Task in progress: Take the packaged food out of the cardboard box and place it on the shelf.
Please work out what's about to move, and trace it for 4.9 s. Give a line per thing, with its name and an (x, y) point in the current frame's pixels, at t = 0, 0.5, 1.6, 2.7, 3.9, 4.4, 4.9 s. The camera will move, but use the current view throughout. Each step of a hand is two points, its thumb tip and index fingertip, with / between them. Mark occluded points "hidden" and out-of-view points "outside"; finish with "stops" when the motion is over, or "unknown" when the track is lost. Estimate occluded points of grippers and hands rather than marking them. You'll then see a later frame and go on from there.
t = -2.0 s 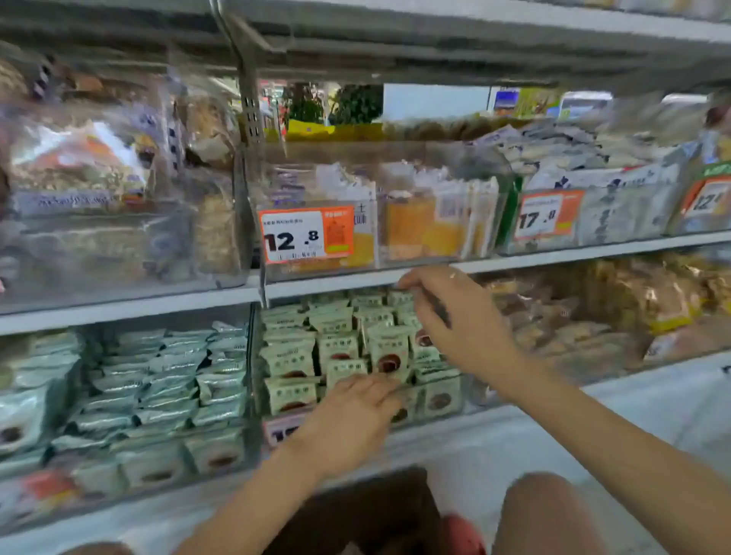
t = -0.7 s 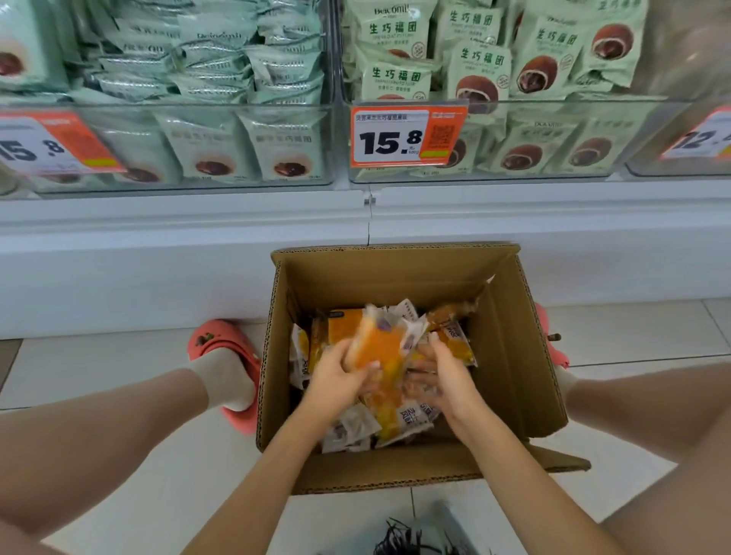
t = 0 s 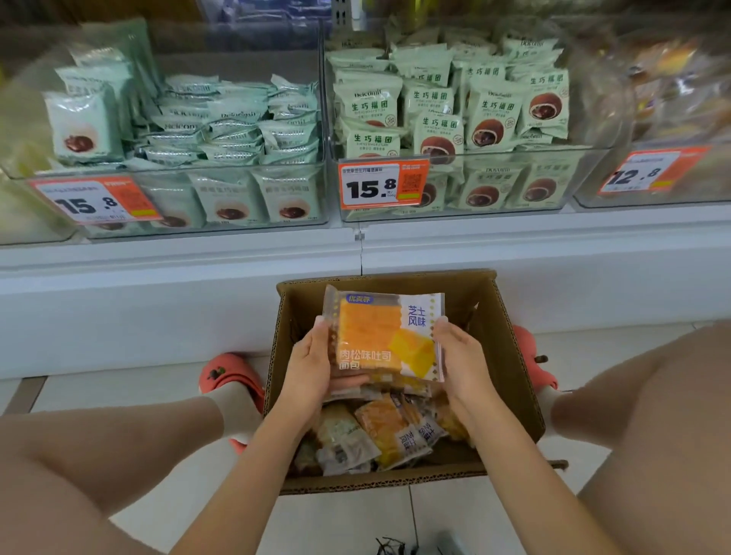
orange cheese toast packet: (385, 335) outside outside hidden hidden hidden outside
orange cheese toast packet: (352, 346) (352, 346) (352, 346) (352, 346) (392, 349) (416, 287) outside
left hand: (325, 318)/(352, 327) outside outside (337, 380)/(332, 378) (365, 341)/(374, 349) (392, 287)/(382, 260) outside
right hand: (435, 319)/(420, 320) outside outside (398, 386)/(407, 368) (439, 351)/(439, 361) (432, 278)/(435, 266) outside

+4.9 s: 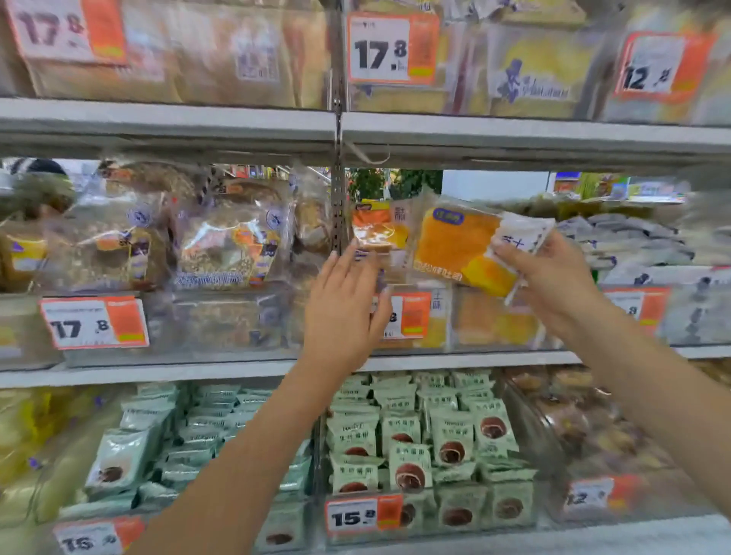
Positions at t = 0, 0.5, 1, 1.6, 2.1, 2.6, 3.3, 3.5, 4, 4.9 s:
orange cheese toast packet: (477, 247) (387, 219) (380, 223) (378, 254) hidden hidden hidden hidden hidden hidden
orange cheese toast packet: outside outside outside outside outside outside outside outside outside (392, 230)
left hand: (384, 283)/(371, 270) (387, 283)/(384, 286) (390, 285)/(388, 284) (374, 438)/(377, 392) outside outside outside outside outside (382, 277)/(379, 270)
right hand: (490, 241)/(499, 227) (394, 210)/(402, 202) (384, 224)/(402, 218) (448, 435)/(451, 426) outside outside outside outside outside (396, 218)/(399, 214)

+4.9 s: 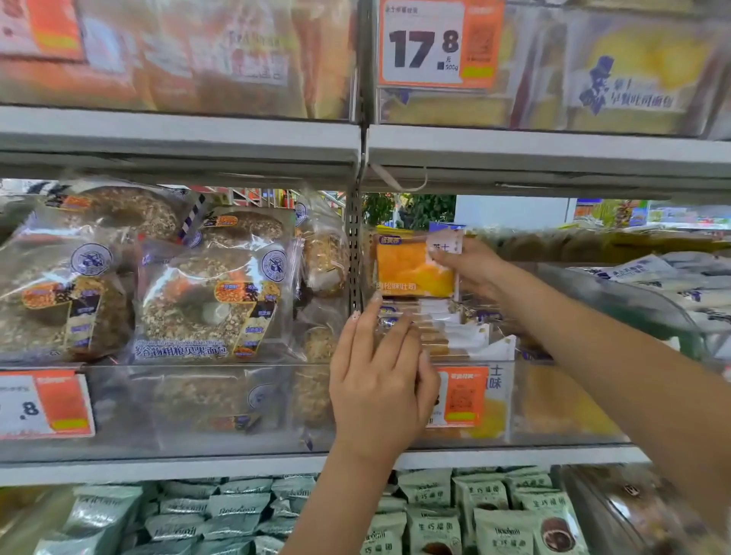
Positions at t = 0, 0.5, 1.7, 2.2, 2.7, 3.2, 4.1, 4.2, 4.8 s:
left hand: (419, 341)/(412, 327) (417, 342)/(410, 333) outside outside outside outside outside outside outside
right hand: (425, 252)/(428, 247) (412, 250)/(447, 240) outside outside outside outside outside outside outside

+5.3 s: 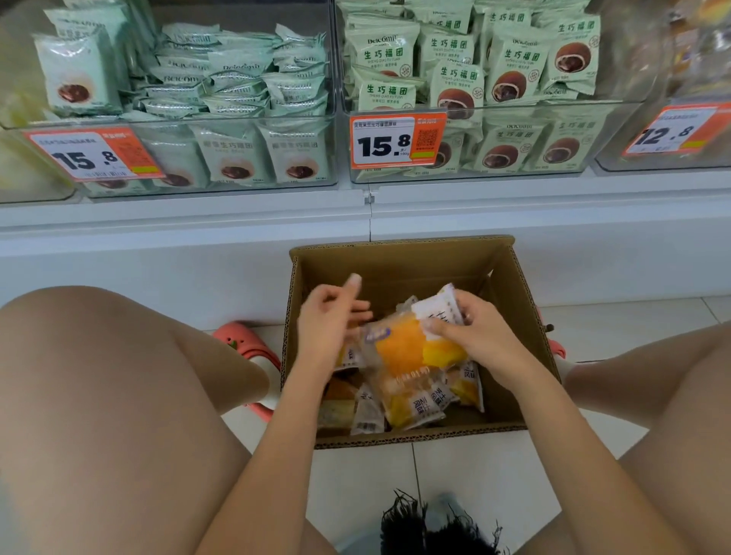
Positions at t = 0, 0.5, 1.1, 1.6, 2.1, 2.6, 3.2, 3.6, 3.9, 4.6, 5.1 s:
orange cheese toast packet: (411, 341) (428, 290) outside outside outside outside stops
orange cheese toast packet: (412, 404) (412, 404) (412, 404) (412, 404) (412, 404) (412, 404) (412, 404) (402, 397) (412, 380) (415, 333) (406, 289)
left hand: (360, 278)/(359, 291) (384, 273)/(400, 283) outside outside outside (464, 81)/(494, 36) (341, 372)/(340, 366) (352, 384)/(352, 378) (375, 370)/(364, 363) (360, 294)/(379, 328) (339, 252)/(373, 286)
right hand: (421, 317)/(423, 304) (455, 265)/(456, 255) unknown

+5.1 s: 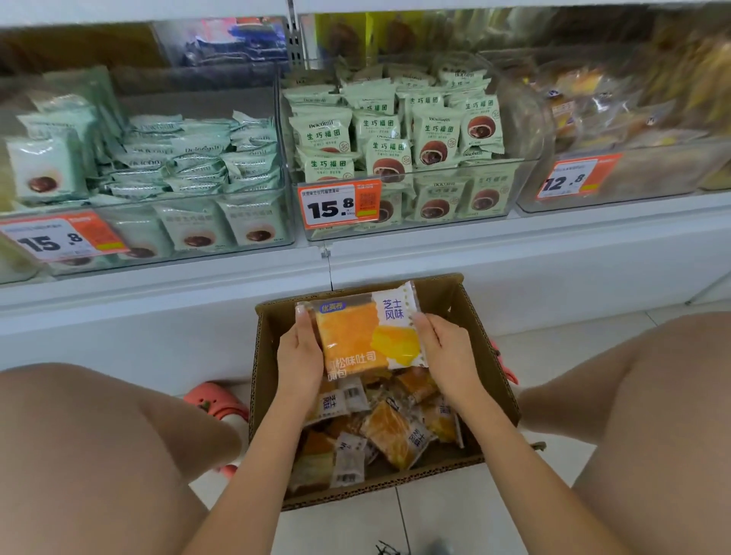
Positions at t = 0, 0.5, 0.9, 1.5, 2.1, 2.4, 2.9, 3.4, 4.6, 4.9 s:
orange cheese toast packet: (363, 333) (371, 201) outside outside outside outside outside stops
orange cheese toast packet: (395, 433) (395, 433) (395, 433) (395, 433) (395, 433) (395, 433) (395, 433) (395, 433) (375, 404) (340, 394)
left hand: (299, 304)/(335, 333) (278, 137)/(303, 204) outside outside outside outside outside (320, 388)/(319, 363) (321, 363)/(347, 412) (335, 387)/(337, 380)
right hand: (414, 312)/(407, 340) (391, 199)/(391, 187) outside outside outside outside outside (382, 362)/(385, 347) (377, 420)/(377, 402) (368, 429)/(359, 408)

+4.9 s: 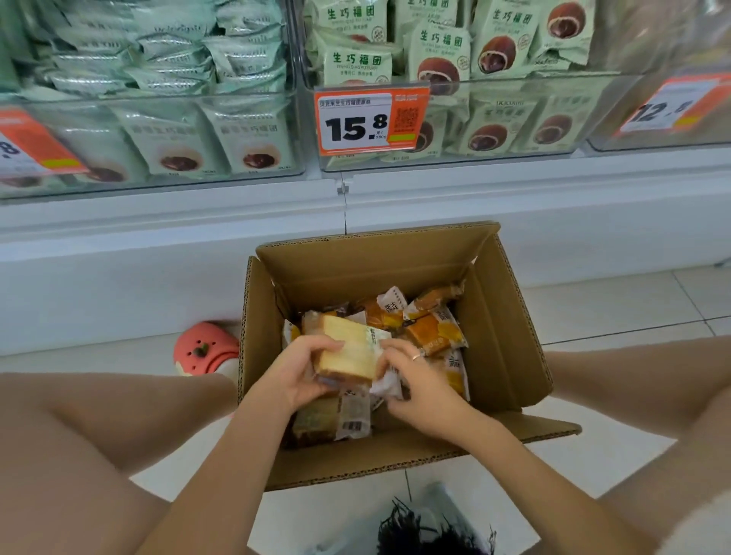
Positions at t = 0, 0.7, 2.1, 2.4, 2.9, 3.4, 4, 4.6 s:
orange cheese toast packet: (352, 352) (370, 339) (404, 229) outside outside outside hidden hidden
left hand: (347, 346)/(349, 336) (330, 315)/(365, 330) (300, 173)/(337, 189) unknown
right hand: (382, 391)/(374, 370) (385, 345)/(380, 328) (431, 233)/(426, 222) outside outside outside (431, 269)/(438, 259) (439, 332)/(452, 348)

